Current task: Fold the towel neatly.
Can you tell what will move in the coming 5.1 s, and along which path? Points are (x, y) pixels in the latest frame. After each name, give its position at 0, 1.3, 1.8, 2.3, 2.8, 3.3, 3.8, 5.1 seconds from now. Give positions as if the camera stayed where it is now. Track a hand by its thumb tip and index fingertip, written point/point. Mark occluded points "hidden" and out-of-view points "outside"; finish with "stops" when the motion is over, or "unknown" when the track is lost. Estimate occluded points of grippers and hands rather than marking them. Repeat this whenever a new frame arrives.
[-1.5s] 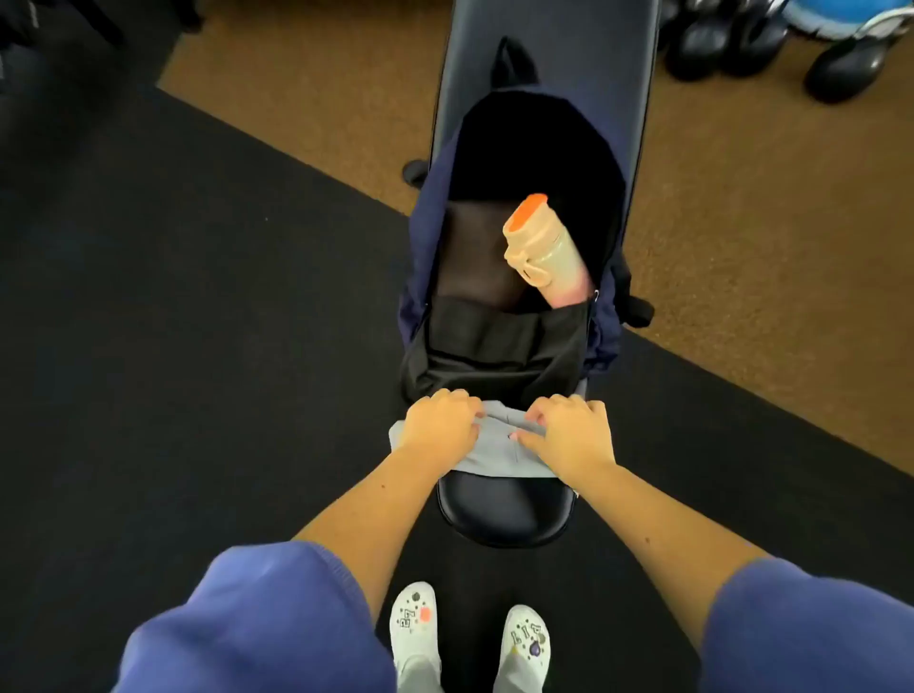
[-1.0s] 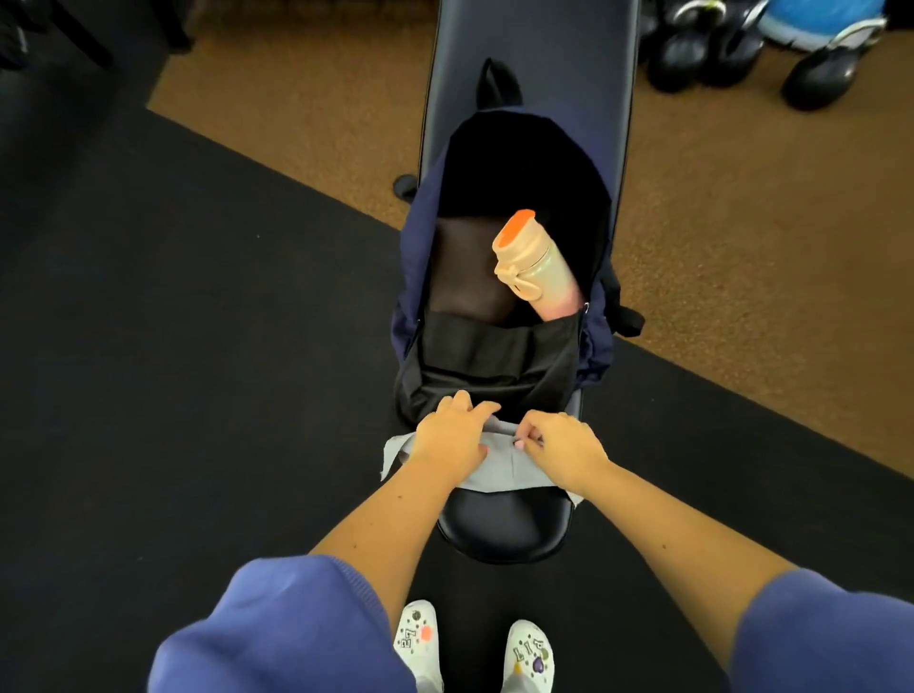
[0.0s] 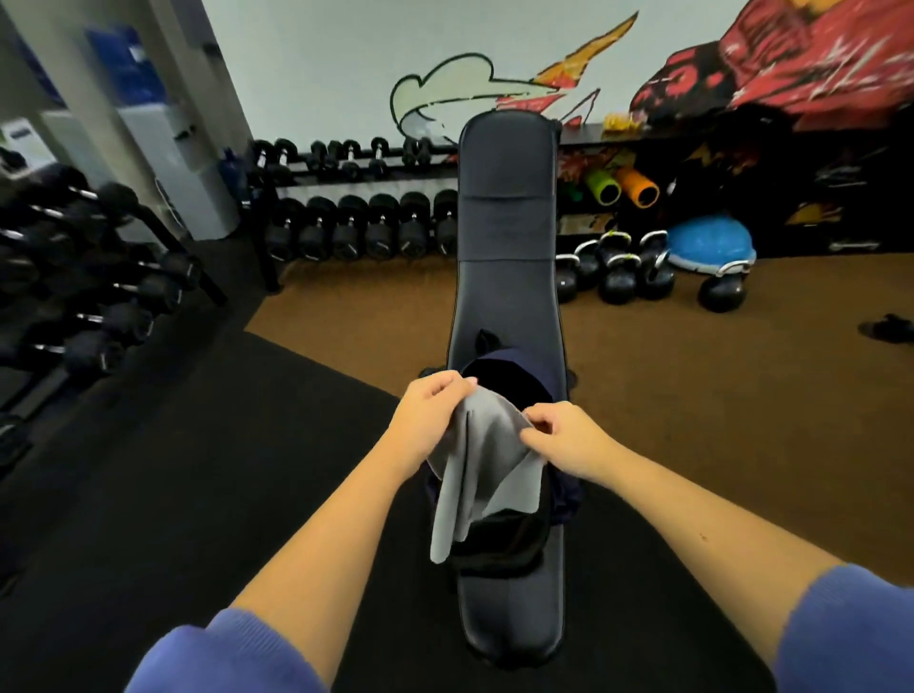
gray towel: (483, 460) (425, 403) (463, 440) (477, 443) (474, 404) (453, 394) (444, 491) (480, 476)
left hand: (473, 383)/(454, 410) (416, 281)/(440, 286) (438, 271)/(473, 276) (455, 276)/(485, 283) (417, 348)/(421, 353) (319, 318)/(342, 325) (428, 338)/(445, 350) (439, 343)/(465, 342)
right hand: (525, 436)/(535, 450) (474, 344)/(439, 305) (492, 326)/(441, 292) (462, 293)/(471, 292) (511, 237)/(513, 241) (522, 271)/(522, 273) (449, 353)/(433, 347) (464, 327)/(459, 310)

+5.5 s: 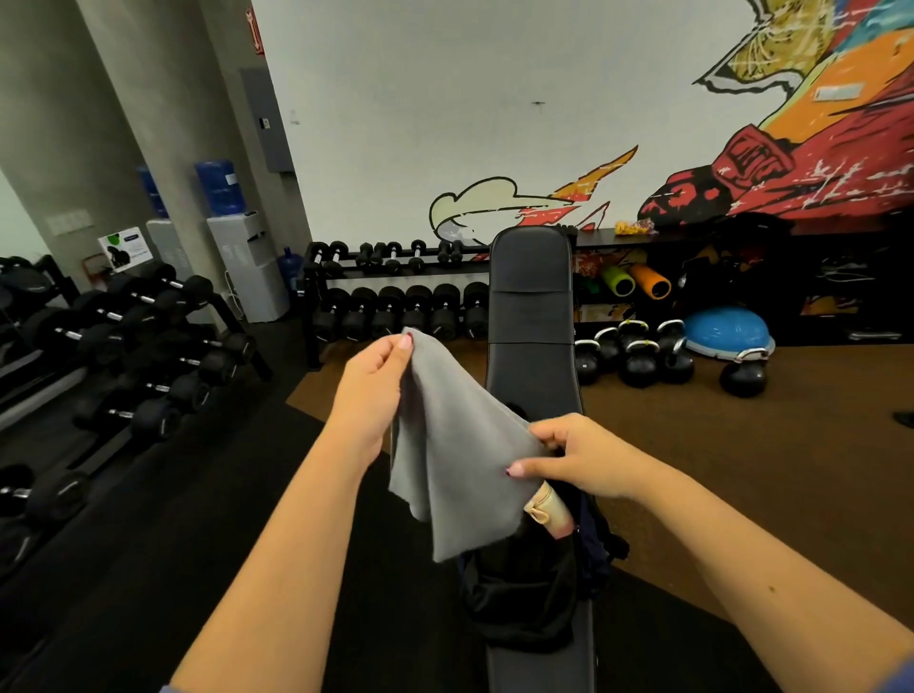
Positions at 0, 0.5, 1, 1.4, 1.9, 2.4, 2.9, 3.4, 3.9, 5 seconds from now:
gray towel: (460, 450) (459, 454) (479, 457) (464, 444) (474, 434) (485, 455) (498, 483) (504, 497) (494, 482) (513, 499)
left hand: (404, 337)/(427, 344) (359, 364)/(376, 359) (356, 363)/(373, 359) (368, 345)/(389, 366) (362, 365)/(376, 369) (378, 384)/(381, 381) (465, 406)/(461, 443) (478, 415)/(502, 423) (471, 403)/(494, 417) (504, 416)/(502, 405)
right hand: (506, 466)/(511, 464) (539, 405)/(563, 419) (534, 383)/(549, 402) (548, 384)/(557, 361) (576, 352)/(561, 358) (580, 364)/(584, 378) (512, 405)/(516, 408) (503, 411)/(494, 397) (512, 407)/(479, 412) (484, 453)/(494, 448)

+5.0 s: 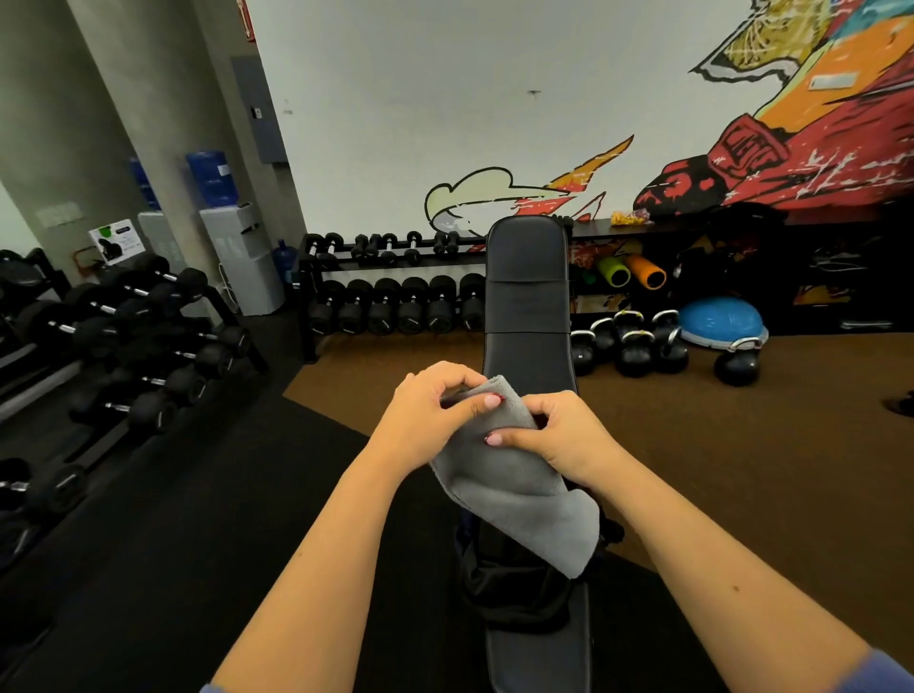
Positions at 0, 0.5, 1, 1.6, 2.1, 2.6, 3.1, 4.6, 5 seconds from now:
gray towel: (511, 479) (475, 434) (480, 419) (488, 420) (490, 455) (478, 441) (480, 444) (474, 422) (499, 430)
left hand: (503, 398)/(501, 388) (424, 351)/(427, 350) (388, 358)/(390, 368) (421, 392)/(433, 408) (468, 424)/(481, 425) (464, 423)/(478, 414) (452, 430)/(467, 420) (457, 402)/(467, 414) (484, 419)/(479, 419)
right hand: (484, 435)/(493, 430) (515, 483)/(531, 476) (555, 412)/(547, 401) (562, 378)/(561, 388) (525, 408)/(547, 406) (514, 399)/(504, 402) (517, 397)/(514, 416) (491, 432)/(508, 436) (517, 446)/(527, 429)

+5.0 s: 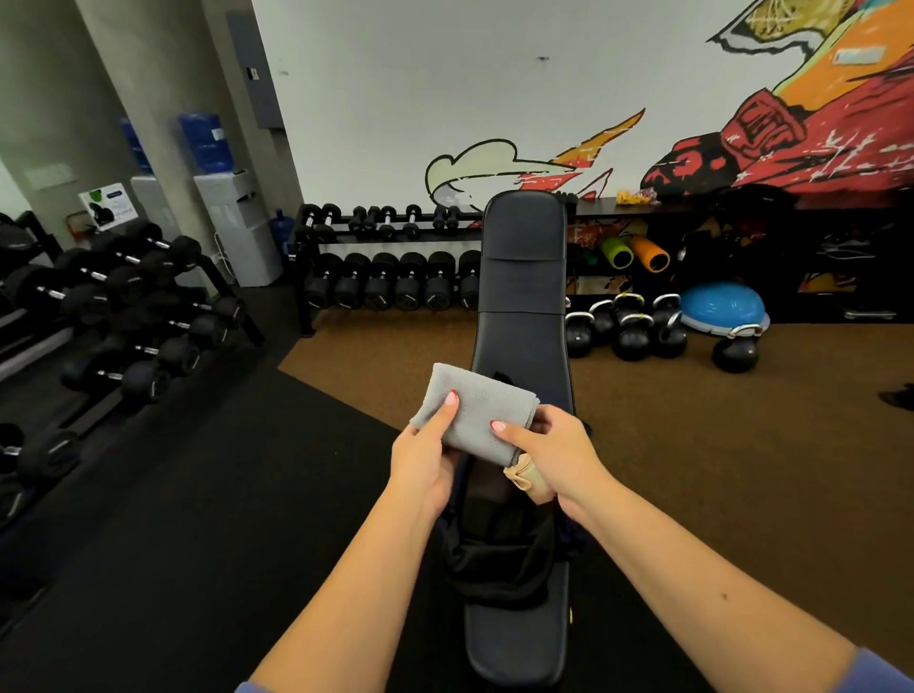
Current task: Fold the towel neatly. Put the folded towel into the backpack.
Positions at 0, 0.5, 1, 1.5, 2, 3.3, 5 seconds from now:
gray towel: (477, 413) (509, 387) (493, 359) (503, 392) (510, 416) (519, 419) hidden
brown zippered pouch: hidden (491, 485) (491, 485) (491, 485) (491, 485) (498, 483) (510, 477)
left hand: (461, 401)/(457, 401) (484, 397)/(475, 383) (475, 362)/(468, 354) (489, 388)/(485, 384) (501, 421)/(498, 416) (510, 448)/(500, 445) (512, 463)/(511, 466)
right hand: (494, 429)/(506, 413) (531, 400)/(534, 343) (508, 365)/(510, 343) (495, 387)/(498, 381) (515, 412)/(517, 408) (526, 416)/(528, 412) (512, 447)/(516, 456)

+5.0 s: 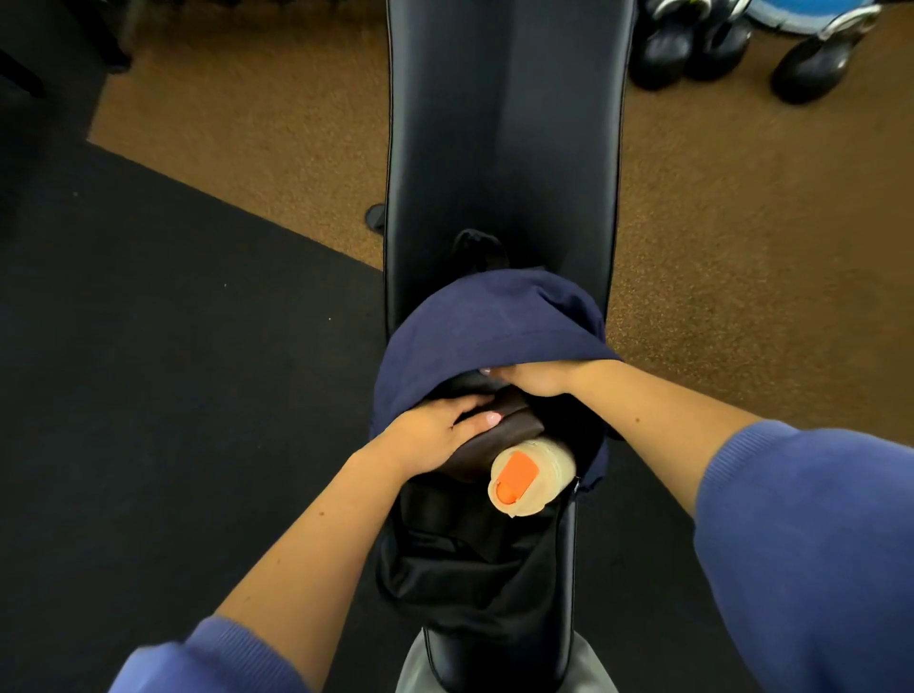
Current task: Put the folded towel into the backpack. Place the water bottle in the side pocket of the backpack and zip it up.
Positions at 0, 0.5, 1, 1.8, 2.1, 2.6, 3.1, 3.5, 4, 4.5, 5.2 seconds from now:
water bottle with orange lid: (531, 476) (531, 476) (493, 463) (516, 451) (532, 444) (555, 394) (576, 385) (579, 370) (567, 353) stops
brown zippered pouch: (488, 436) (481, 422) (466, 396) (466, 396) (466, 396) (466, 396) (466, 396) (466, 396) (466, 396) (437, 409) (456, 421)
navy backpack: (490, 436) (490, 436) (490, 436) (490, 436) (484, 420) (488, 419) (486, 416) (484, 411) (493, 414) stops
left hand: (492, 413)/(488, 396) (484, 392)/(467, 392) (441, 433)/(443, 408) (518, 480)/(481, 433) (548, 477)/(500, 413) (571, 417)/(536, 369) (589, 366)/(561, 342) (572, 356)/(553, 321) (502, 390)/(500, 364) (389, 408)/(395, 370) (424, 448)/(410, 407)
right hand: (491, 368)/(497, 367) (498, 361)/(510, 348) (481, 471)/(498, 400) (554, 415)/(592, 382) (583, 371)/(596, 364) (623, 350)/(633, 368) (629, 338)/(638, 358) (626, 328)/(628, 334) (622, 335)/(646, 336) (432, 405)/(428, 359) (436, 394)/(449, 391)

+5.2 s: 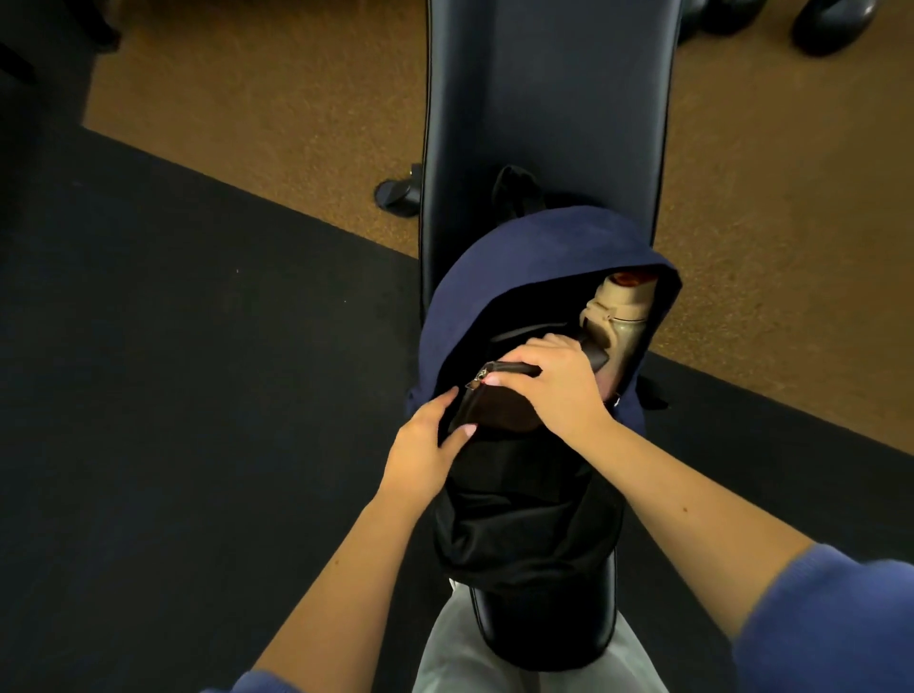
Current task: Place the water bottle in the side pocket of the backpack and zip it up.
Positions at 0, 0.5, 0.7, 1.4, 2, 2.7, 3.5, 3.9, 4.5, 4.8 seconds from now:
water bottle with orange lid: (617, 329) (617, 329) (617, 329) (617, 329) (616, 338) (615, 351) (629, 348) (622, 350) (629, 335) (629, 335)
brown zippered pouch: (507, 397) (509, 399) (510, 396) (525, 390) (534, 386) (534, 380) (538, 387) (545, 386) (507, 386) (504, 389)
left hand: (471, 426)/(453, 385) (458, 406)/(446, 394) (451, 395)/(449, 384) (463, 377)/(461, 372) (495, 378)/(486, 362) (553, 356)/(544, 331) (566, 368)/(556, 366) (566, 368)/(563, 335) (477, 338)/(454, 316) (491, 347)/(460, 311)
right hand: (486, 372)/(496, 368) (524, 370)/(526, 360) (545, 367)/(543, 360) (566, 364)/(558, 364) (601, 326)/(631, 289) (611, 321)/(630, 306) (632, 306)/(641, 296) (625, 318)/(635, 300) (510, 368)/(509, 346) (516, 365)/(514, 357)

